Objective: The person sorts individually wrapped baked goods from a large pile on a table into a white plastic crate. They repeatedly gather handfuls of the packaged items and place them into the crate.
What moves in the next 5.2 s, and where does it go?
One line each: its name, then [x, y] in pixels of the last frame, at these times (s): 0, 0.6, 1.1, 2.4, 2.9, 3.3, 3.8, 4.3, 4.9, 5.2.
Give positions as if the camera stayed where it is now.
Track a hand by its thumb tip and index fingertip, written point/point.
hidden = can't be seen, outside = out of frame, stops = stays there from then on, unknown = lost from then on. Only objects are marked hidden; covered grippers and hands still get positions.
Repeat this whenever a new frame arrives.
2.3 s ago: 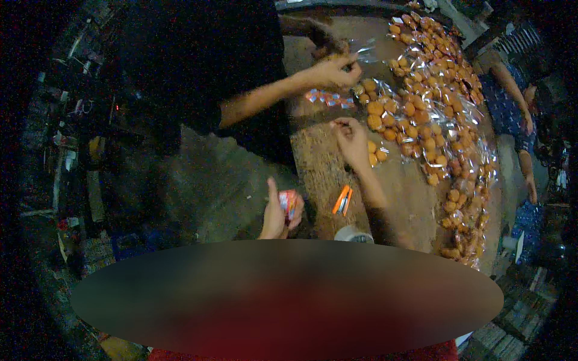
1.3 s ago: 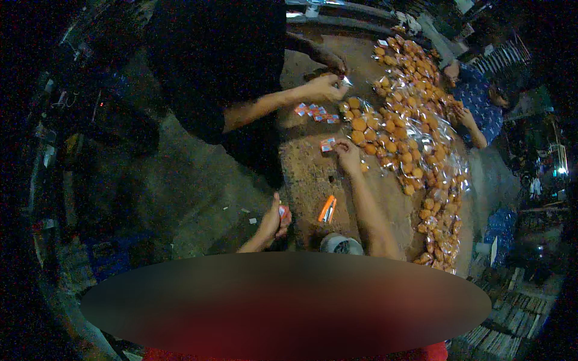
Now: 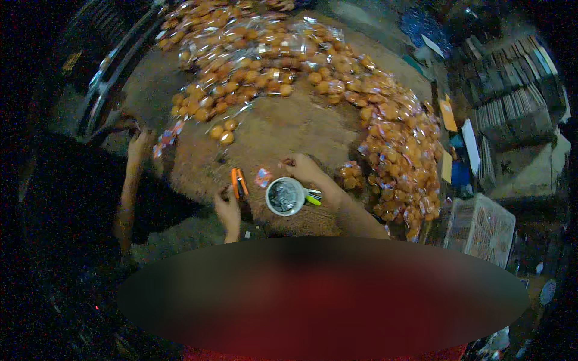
left hand: [230, 188]/[224, 190] [278, 226]/[284, 228] [360, 247]/[347, 251] [338, 286]/[338, 284] [335, 291]/[333, 287] [336, 292]/[335, 288] [333, 296]/[332, 294] [333, 297]/[338, 300] [311, 325]/[306, 331] [314, 329]/[313, 328]
right hand: [281, 169]/[283, 163] [318, 204]/[319, 189] [370, 251]/[362, 256] [325, 295]/[334, 298] [326, 294]/[332, 294] [338, 301]/[341, 305] [327, 302]/[322, 297] [304, 324]/[295, 330] [305, 322]/[302, 331] [314, 327]/[310, 338]

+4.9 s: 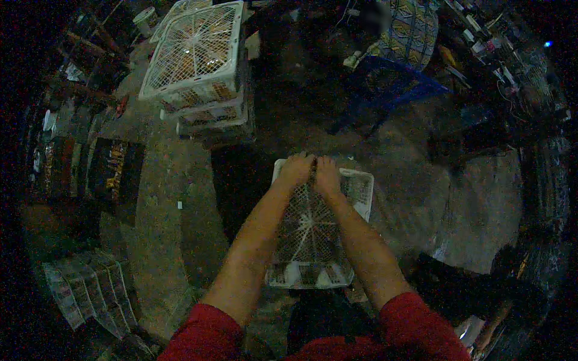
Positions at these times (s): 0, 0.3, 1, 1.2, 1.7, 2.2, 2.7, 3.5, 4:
white plastic crate: [318, 226] [317, 229] [315, 233] [316, 233] [336, 246] outside hidden hidden hidden
left hand: [306, 173]/[311, 156] [302, 168]/[301, 166] [298, 174]/[299, 171] [297, 173]/[300, 169] [302, 160]/[301, 155] [173, 313]/[173, 297] unknown
right hand: [314, 176]/[320, 158] [309, 182]/[318, 159] [303, 194]/[314, 178] [304, 195]/[314, 180] [321, 276]/[321, 262] outside [113, 348]/[84, 326] unknown

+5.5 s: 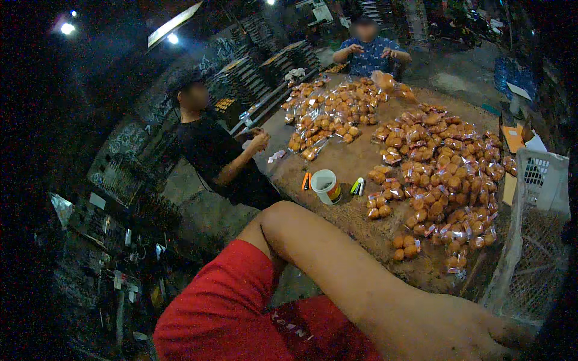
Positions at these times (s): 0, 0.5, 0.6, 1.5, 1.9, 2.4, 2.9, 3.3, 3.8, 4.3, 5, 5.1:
white plastic crate: [533, 248] [548, 206] [536, 191] [501, 171] [494, 166] [485, 161] [475, 156] [541, 119] hidden hidden [569, 213] [570, 206]
right hand: [396, 322]/[409, 272] [323, 259]/[317, 239] [312, 256]/[306, 240] [200, 230]/[206, 286] [238, 265]/[241, 274] [230, 246]/[237, 263] [238, 211]/[238, 222] [411, 178]/[397, 185] unknown

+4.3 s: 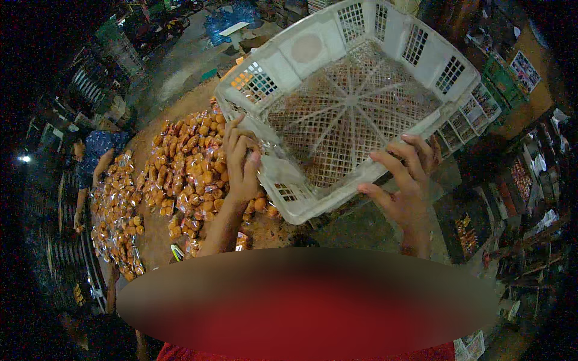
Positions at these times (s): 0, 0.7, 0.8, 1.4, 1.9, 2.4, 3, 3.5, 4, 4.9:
white plastic crate: [348, 106] [315, 126] [305, 121] [278, 126] [243, 96] stops
left hand: [258, 151]/[256, 150] [260, 142]/[266, 123] [246, 135]/[251, 111] [245, 146]/[241, 117] [228, 231]/[215, 216] [224, 251]/[213, 241] [187, 231]/[176, 225] [171, 230]/[162, 227] [177, 250]/[166, 245] [157, 214]/[152, 216]
right hand: [359, 187]/[375, 153] [396, 152]/[410, 129] [383, 170]/[403, 143] [295, 213]/[320, 201] [225, 207]/[228, 179] [206, 209]/[198, 183] [199, 238]/[193, 229] [182, 217]/[180, 208] [171, 225]/[167, 219] [163, 214]/[155, 204]

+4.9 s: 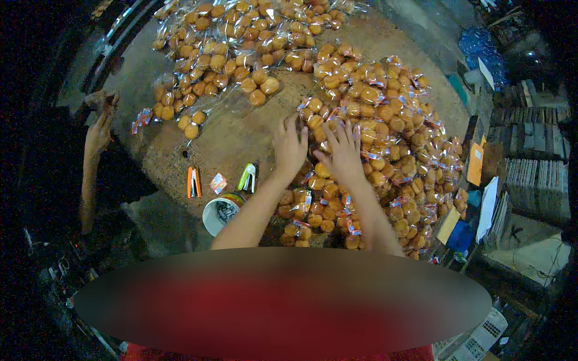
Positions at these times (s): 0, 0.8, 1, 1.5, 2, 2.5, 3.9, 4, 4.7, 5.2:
bunch of wrapped bun packs: [296, 235] [296, 235] [296, 235] [296, 235] [296, 235] [296, 235] [296, 235] [296, 235] [296, 235] [280, 257]
left hand: [307, 132]/[297, 118] [333, 184]/[323, 164] [324, 163]/[316, 149] [329, 145]/[324, 131] [330, 132]/[326, 113] [318, 192]/[310, 167] [323, 241]/[330, 210] [327, 240]/[335, 210] [301, 240]/[301, 213] [267, 256]/[262, 228]
right hand: [318, 152]/[326, 129] [334, 155]/[346, 140] [327, 149]/[332, 133] [374, 173]/[402, 160] [342, 150]/[360, 127] [337, 235]/[358, 217] [365, 233]/[382, 231] [363, 230]/[379, 228] [344, 254]/[361, 244] [312, 277]/[318, 264]

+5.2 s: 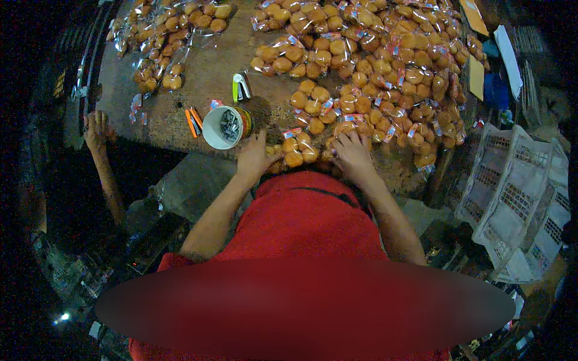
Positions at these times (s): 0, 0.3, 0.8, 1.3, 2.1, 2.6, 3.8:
bunch of wrapped bun packs: [293, 151] [288, 152] [296, 155] [296, 153] [294, 134] [278, 153] [295, 142]
bunch of wrapped bun packs: [336, 153] [336, 152] [336, 152] [326, 154] [339, 141] [377, 161] [374, 163]
left hand: [279, 155]/[263, 128] [267, 163]/[252, 149] [289, 162]/[275, 139] [287, 153]/[287, 133] [293, 155]/[282, 121] [271, 163]/[279, 139] [287, 155]/[290, 133]
right hand: [333, 158]/[332, 140] [342, 141]/[355, 121] [371, 158]/[381, 139] [333, 160]/[330, 147] [340, 137]/[340, 134] [375, 160]/[381, 150] [368, 175]/[377, 153]

